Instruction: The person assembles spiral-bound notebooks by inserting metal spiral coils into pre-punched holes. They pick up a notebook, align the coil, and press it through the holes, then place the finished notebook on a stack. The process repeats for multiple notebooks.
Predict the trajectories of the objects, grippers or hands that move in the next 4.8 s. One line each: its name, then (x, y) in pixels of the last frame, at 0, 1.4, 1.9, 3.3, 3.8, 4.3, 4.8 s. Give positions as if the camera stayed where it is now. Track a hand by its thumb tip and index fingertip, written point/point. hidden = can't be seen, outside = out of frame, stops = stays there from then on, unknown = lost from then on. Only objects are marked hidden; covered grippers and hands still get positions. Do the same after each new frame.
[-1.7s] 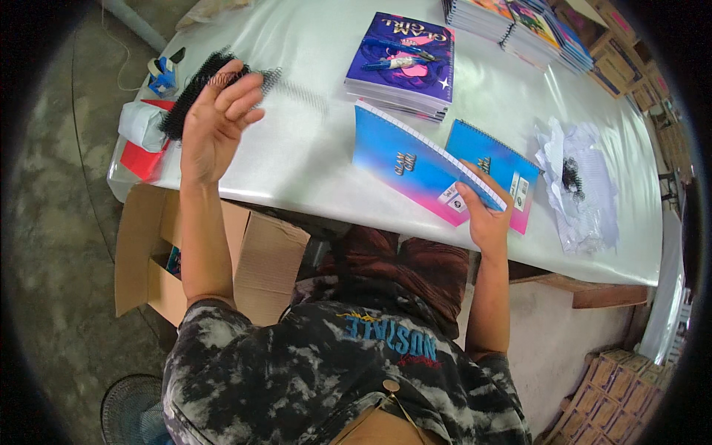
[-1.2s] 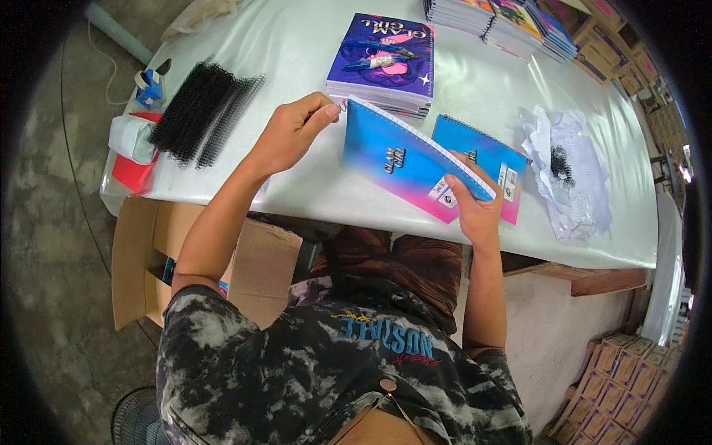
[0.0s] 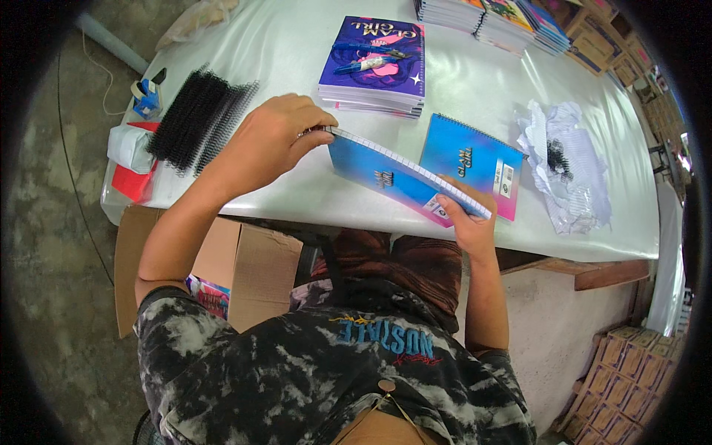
Glam Girl notebook: (403, 178) (392, 188) (390, 191) (380, 212) (397, 198) (385, 208) (383, 193)
black spiral coil: (319, 129) (339, 133) (328, 137) (297, 153) (312, 126) (294, 129) (378, 163)
left hand: (324, 140)/(329, 117) (331, 143)/(339, 127) (335, 152)/(329, 136) (356, 238)/(342, 174) (362, 239)/(346, 174) (376, 232)/(361, 152) (411, 148)/(388, 78)
right hand: (440, 199)/(438, 178) (430, 214)/(427, 190) (427, 214)/(420, 189) (402, 228)/(405, 200) (404, 224)/(409, 196) (400, 218)/(403, 189) (407, 205)/(403, 173)

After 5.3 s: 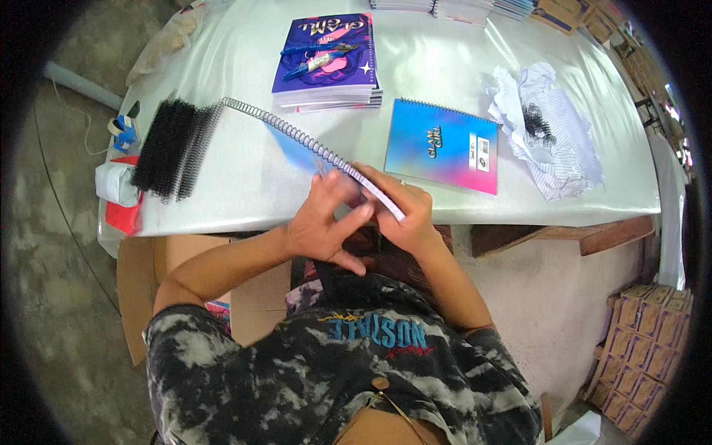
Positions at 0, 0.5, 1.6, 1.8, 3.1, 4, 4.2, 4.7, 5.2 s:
Glam Girl notebook: (323, 159) (339, 195) (410, 202) (390, 236) (363, 234) (455, 144) (472, 122) (461, 122) (461, 122)
black spiral coil: (295, 132) (248, 137) (445, 137) (406, 175) (394, 207) (445, 179) (457, 148) (448, 153) (448, 153)
left hand: (364, 253)/(356, 188) (347, 239)/(329, 146) (362, 214)/(368, 167) (377, 173)/(385, 170) (373, 206)/(375, 193) (410, 177)/(405, 144) (425, 142)/(421, 116) (416, 147)/(416, 122) (321, 54)/(323, 41)
right hand: (367, 202)/(355, 166) (350, 207)/(341, 172) (347, 235)/(359, 136) (393, 185)/(396, 153) (382, 211)/(386, 204) (471, 189)/(506, 169) (480, 166)/(513, 153) (519, 146)/(536, 148) (488, 140)/(499, 121)

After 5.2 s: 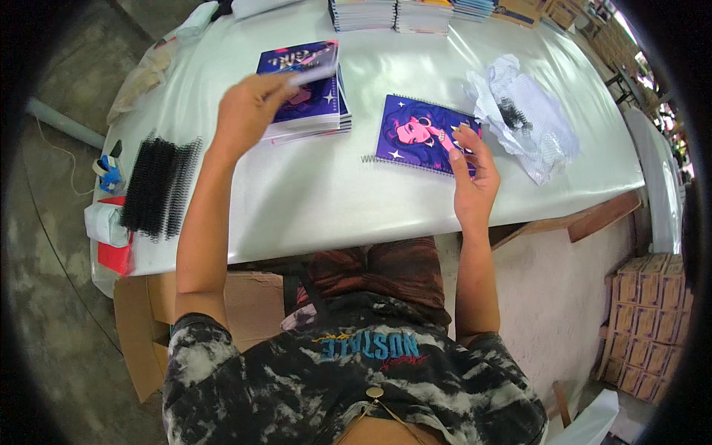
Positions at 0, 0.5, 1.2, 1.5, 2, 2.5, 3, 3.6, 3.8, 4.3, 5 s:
Glam Girl notebook: (303, 76) (356, 196) (350, 197) (366, 181) (369, 173) (369, 175) (367, 177) (364, 185) (362, 188) (346, 206) (346, 204)
black spiral coil: hidden hidden (178, 188) (195, 155) (288, 149) (229, 170) (286, 145) (208, 149) (277, 148) (268, 176) (274, 170)
black spiral coil: hidden hidden hidden hidden (214, 191) (193, 212) (174, 215) hidden hidden hidden hidden
left hand: (288, 89)/(289, 76) (302, 201)/(302, 184) (178, 202)/(169, 202) (177, 180)/(181, 165) (282, 155)/(287, 165) (239, 173)/(224, 172) (276, 146)/(279, 155) (282, 158)/(281, 145) (286, 151)/(286, 129) (260, 184)/(259, 170) (263, 181)/(268, 157)
right hand: (455, 151)/(464, 130) (400, 198)/(400, 176) (395, 207)/(385, 187) (408, 194)/(402, 170) (408, 182)/(406, 157) (410, 186)/(406, 163) (408, 192)/(403, 169) (403, 200)/(396, 182) (397, 206)/(390, 186) (386, 225)/(370, 201) (390, 213)/(377, 196)

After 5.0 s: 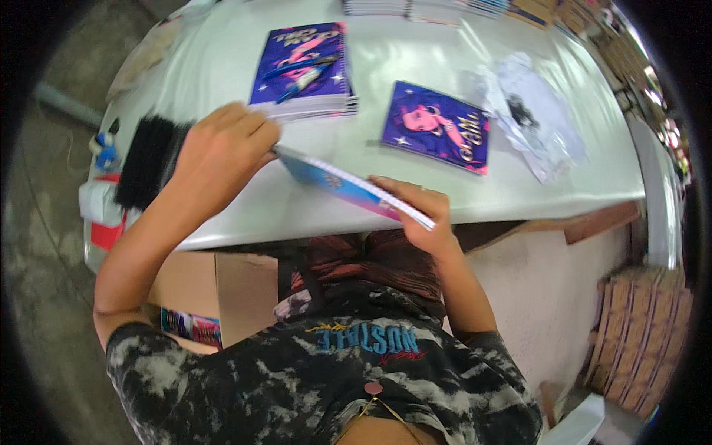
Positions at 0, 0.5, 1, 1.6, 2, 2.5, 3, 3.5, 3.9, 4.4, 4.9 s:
Glam Girl notebook: (347, 187) (348, 183) (327, 207) (325, 203) (336, 195) (336, 190) (338, 172) (334, 185) (318, 206) (339, 199) (296, 167)
black spiral coil: (274, 148) (257, 130) (207, 158) (200, 151) (216, 143) (220, 143) (211, 141) (253, 144) (262, 181) (258, 160) (277, 143)
left hand: (261, 159)/(268, 134) (303, 218)/(279, 152) (300, 221)/(256, 154) (312, 237)/(267, 167) (294, 228)/(237, 154) (330, 257)/(311, 191) (296, 120)/(288, 116) (315, 218)/(263, 144) (310, 199)/(257, 130) (336, 228)/(277, 131) (370, 277)/(352, 172)
right hand: (392, 198)/(380, 180) (391, 201)/(382, 180) (367, 224)/(366, 198) (361, 225)/(358, 196) (364, 215)/(358, 188) (370, 196)/(356, 178) (357, 176)/(350, 151) (358, 194)/(340, 170) (349, 200)/(329, 181) (354, 205)/(343, 177) (360, 208)/(356, 176)

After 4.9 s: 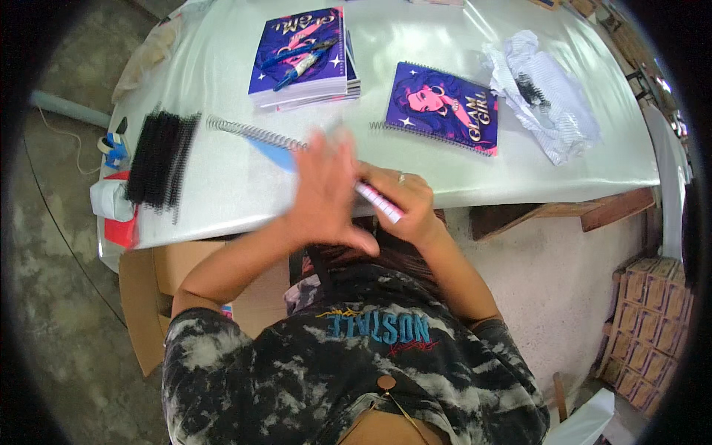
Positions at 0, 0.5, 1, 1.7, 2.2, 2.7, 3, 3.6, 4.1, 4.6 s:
Glam Girl notebook: (298, 161) (318, 165) (325, 130) (402, 175) (422, 184) (448, 106) (442, 108) (434, 100) stops
black spiral coil: (278, 140) (292, 160) (330, 125) (428, 135) (465, 156) (456, 75) (450, 76) stops
left hand: (373, 265)/(350, 165) (364, 260)/(356, 196) (395, 249)/(365, 168) (379, 133)/(387, 122) (389, 139)/(391, 129) (408, 95)/(390, 74) (411, 136)/(397, 97) (319, 96)/(321, 69) (316, 87)/(323, 64) (319, 84)/(324, 66)
right hand: (362, 198)/(355, 168) (358, 195)/(349, 168) (364, 182)/(364, 140) (410, 143)/(419, 132) (419, 153)/(427, 139) (477, 143)/(498, 127) (463, 154)/(491, 134) (475, 158)/(491, 141) (445, 160)/(443, 142) (424, 162)/(417, 152)

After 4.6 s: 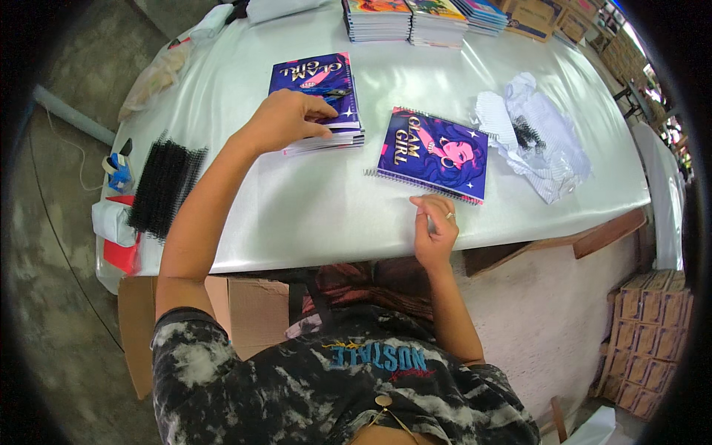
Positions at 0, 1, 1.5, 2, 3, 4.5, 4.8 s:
Glam Girl notebook: (323, 136) (375, 189) (379, 181) (415, 155) (394, 183) (384, 198) (384, 197)
black spiral coil: hidden hidden hidden hidden hidden (178, 188) (194, 176)
left hand: (326, 133)/(330, 114) (326, 197)/(324, 171) (333, 193)/(331, 170) (404, 261)/(419, 246) (344, 195)/(355, 179) (169, 200)/(162, 199) (181, 181)/(186, 172)
right hand: (422, 209)/(416, 200) (409, 205)/(411, 192) (418, 190)/(418, 175) (421, 223)/(447, 180) (430, 192)/(433, 176) (423, 206)/(419, 188) (421, 205)/(419, 187)

